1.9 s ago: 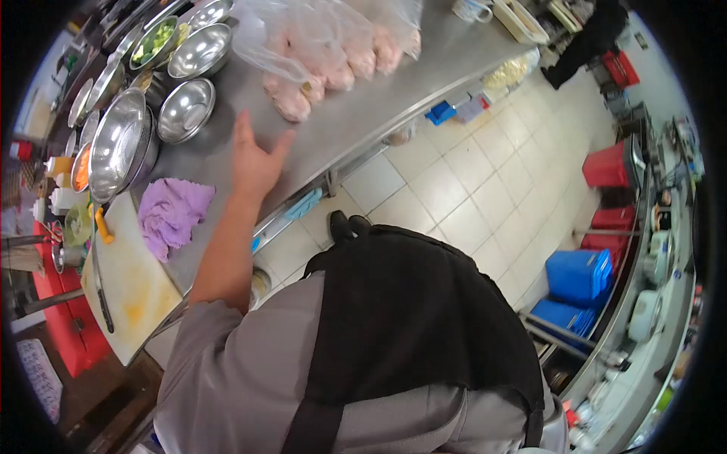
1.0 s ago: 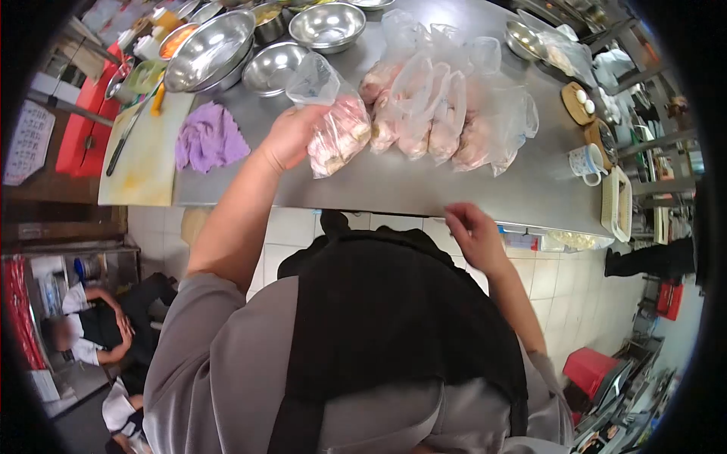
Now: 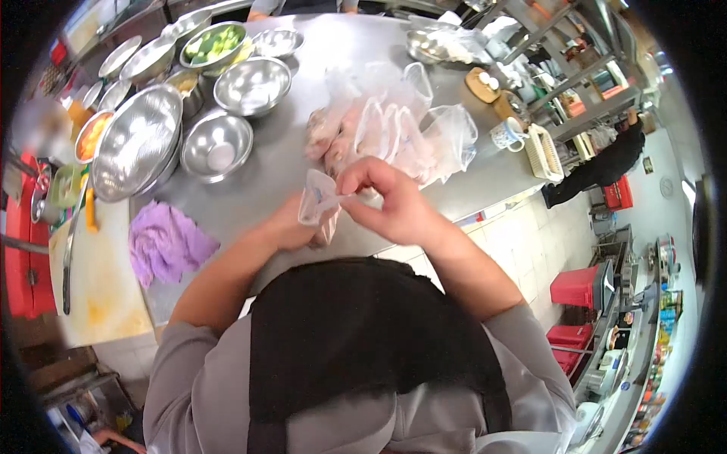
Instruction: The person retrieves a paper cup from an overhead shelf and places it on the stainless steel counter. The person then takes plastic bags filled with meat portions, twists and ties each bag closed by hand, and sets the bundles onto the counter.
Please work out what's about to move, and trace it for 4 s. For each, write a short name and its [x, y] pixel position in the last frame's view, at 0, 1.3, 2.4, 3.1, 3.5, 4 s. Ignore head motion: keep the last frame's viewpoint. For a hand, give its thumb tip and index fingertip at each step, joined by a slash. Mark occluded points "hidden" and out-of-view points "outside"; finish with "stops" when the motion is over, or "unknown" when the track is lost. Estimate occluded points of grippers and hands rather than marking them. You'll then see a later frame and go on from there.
clear plastic bag of meat: [325, 218] [333, 219] [343, 170] [335, 152] [328, 160] [310, 224]
left hand: [332, 217]/[333, 208] [333, 229]/[334, 211] [323, 135]/[332, 127] [302, 99]/[326, 96] [298, 110]/[316, 102] [309, 213]/[312, 209]
right hand: [349, 216]/[345, 187] [363, 178]/[350, 190] [320, 194]/[342, 131] [334, 171]/[343, 115] [331, 179]/[346, 124] [308, 227]/[289, 186]

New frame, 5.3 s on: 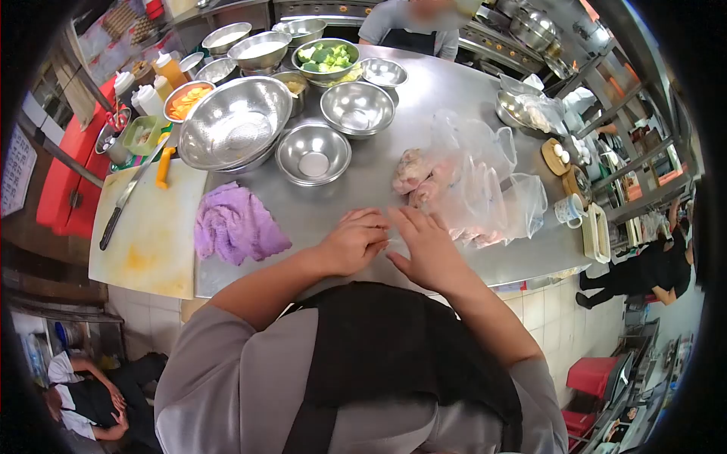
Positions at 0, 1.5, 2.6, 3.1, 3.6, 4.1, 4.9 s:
clear plastic bag of meat: [392, 241] [371, 262] [361, 254] [357, 245] [374, 230] [386, 236] [377, 237]
left hand: [384, 245]/[384, 240] [380, 250]/[386, 237] [376, 253]/[382, 237] [371, 236]/[378, 237] [371, 220]/[377, 220] [380, 236]/[380, 229] [376, 233]/[373, 230]
right hand: [394, 236]/[399, 220] [390, 256]/[391, 248] [380, 251]/[380, 244] [381, 242]/[382, 239] [375, 236]/[383, 228] [381, 238]/[387, 233] [381, 245]/[388, 238]

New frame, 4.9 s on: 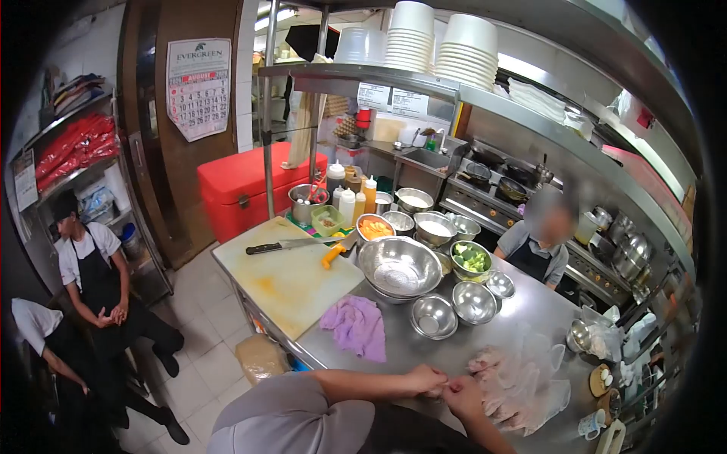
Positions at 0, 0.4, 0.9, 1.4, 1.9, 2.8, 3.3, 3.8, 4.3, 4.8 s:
stack of white paper cups: [409, 39] [409, 39] [409, 39] [409, 39] [409, 39] [409, 42] [371, 43] [371, 277] [399, 352] [358, 300]
white paper cup: hidden hidden hidden hidden hidden hidden hidden hidden [439, 348] [459, 313]
left hand: [446, 380]/[443, 380] [446, 383]/[444, 384] [450, 393]/[455, 390] [445, 401]/[449, 399] [447, 366]/[457, 362] [424, 21]/outside [361, 30]/[326, 10] [333, 254]/[362, 264] [369, 328]/[390, 349] [333, 304]/[364, 320]
right hand: [445, 388]/[451, 386] [445, 391]/[449, 391] [455, 388]/[458, 388] [451, 394]/[454, 397] [467, 373]/[464, 379] [448, 404]/[449, 406] [447, 405]/[449, 408] [457, 392]/[463, 392] [427, 360]/[427, 356] [454, 339]/[465, 321]

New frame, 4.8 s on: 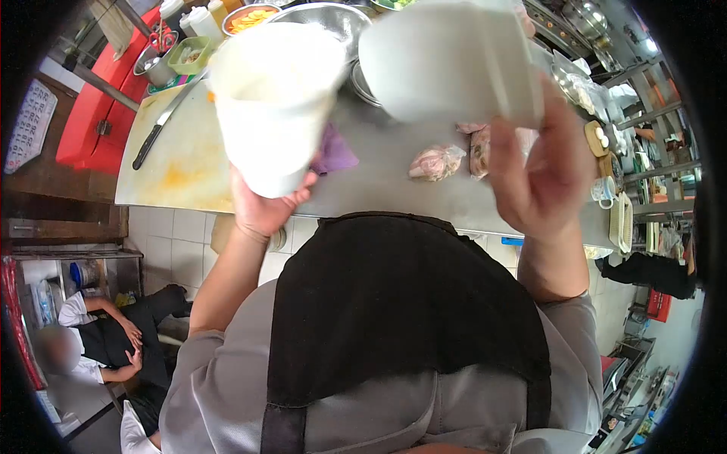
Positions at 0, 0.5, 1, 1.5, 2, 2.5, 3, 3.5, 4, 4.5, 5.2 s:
clear plastic bag of meat: [436, 162] [436, 162] [436, 162] [436, 162] [436, 162] [436, 162] [447, 169] [525, 280] [582, 202] [574, 187] [574, 187]
clear plastic bag of meat: [480, 153] [480, 153] [480, 153] [480, 153] [480, 153] [480, 153] [480, 153] [480, 153] [480, 153] [483, 153] [513, 204]
stack of white paper cups: [276, 111] [88, 106] hidden hidden hidden hidden hidden hidden hidden hidden hidden
white paper cup: [452, 66] [392, 135] stops
left hand: [242, 146]/[297, 135] [71, 177]/[103, 97] unknown
right hand: [487, 125]/[506, 87] [418, 189]/[421, 169] [443, 212]/[446, 206] [446, 211]/[447, 206] unknown

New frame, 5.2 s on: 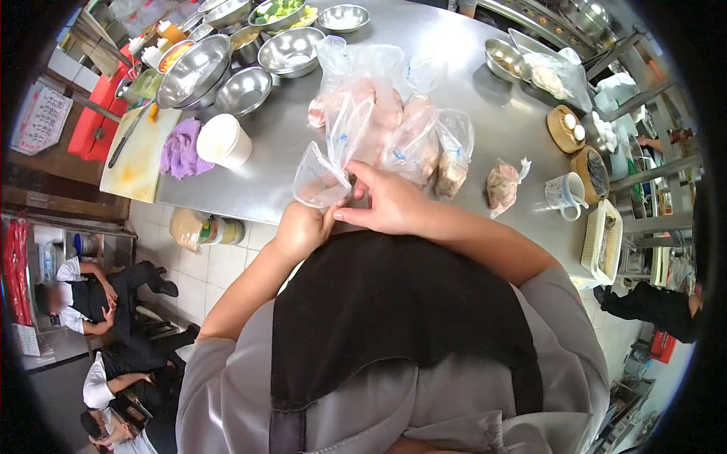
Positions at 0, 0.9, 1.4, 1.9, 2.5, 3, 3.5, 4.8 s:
clear plastic bag of meat: [325, 199] [320, 203] [360, 233] [436, 266] [480, 216] [485, 202] [438, 238] [463, 239]
left hand: [339, 203]/[342, 191] [340, 218]/[343, 192] [368, 230]/[371, 213] [445, 244]/[446, 237] [489, 183]/[499, 178] [496, 168]/[505, 155] [452, 221]/[467, 214] [470, 228]/[471, 221]
right hand: [343, 219]/[347, 171] [329, 211]/[321, 193] [368, 195]/[364, 191] [504, 201]/[490, 201] [527, 228]/[513, 185] [520, 235]/[535, 186] [470, 330]/[470, 307] [483, 237]/[484, 235]

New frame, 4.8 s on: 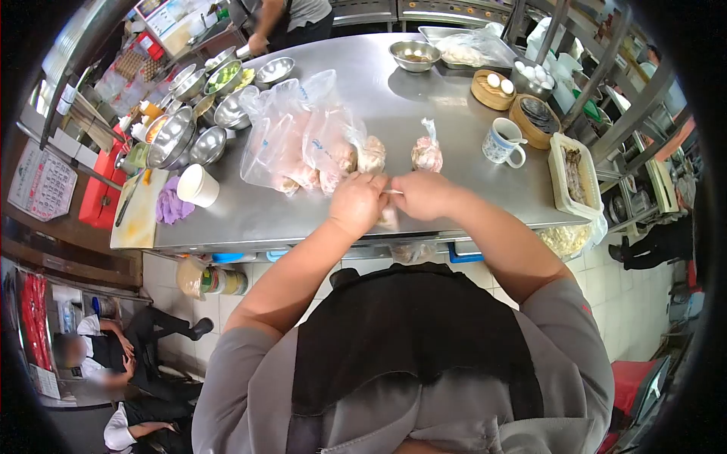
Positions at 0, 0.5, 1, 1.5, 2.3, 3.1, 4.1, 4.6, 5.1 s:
clear plastic bag of meat: [387, 209] [378, 210] [382, 218] [384, 210] [383, 209] [375, 217] [383, 216] stops
left hand: [383, 193]/[382, 188] [373, 200]/[374, 192] [377, 185]/[384, 184] [392, 208]/[390, 192] [389, 202]/[387, 194] [372, 187]/[377, 189] [378, 182]/[381, 183] stops
right hand: [397, 197]/[404, 198] [389, 193]/[392, 204] [383, 193]/[390, 197] [393, 205]/[396, 202] [387, 201]/[390, 198] [380, 196]/[386, 190] [387, 193]/[387, 187] [389, 200]/[393, 193] [394, 190]/[393, 182]

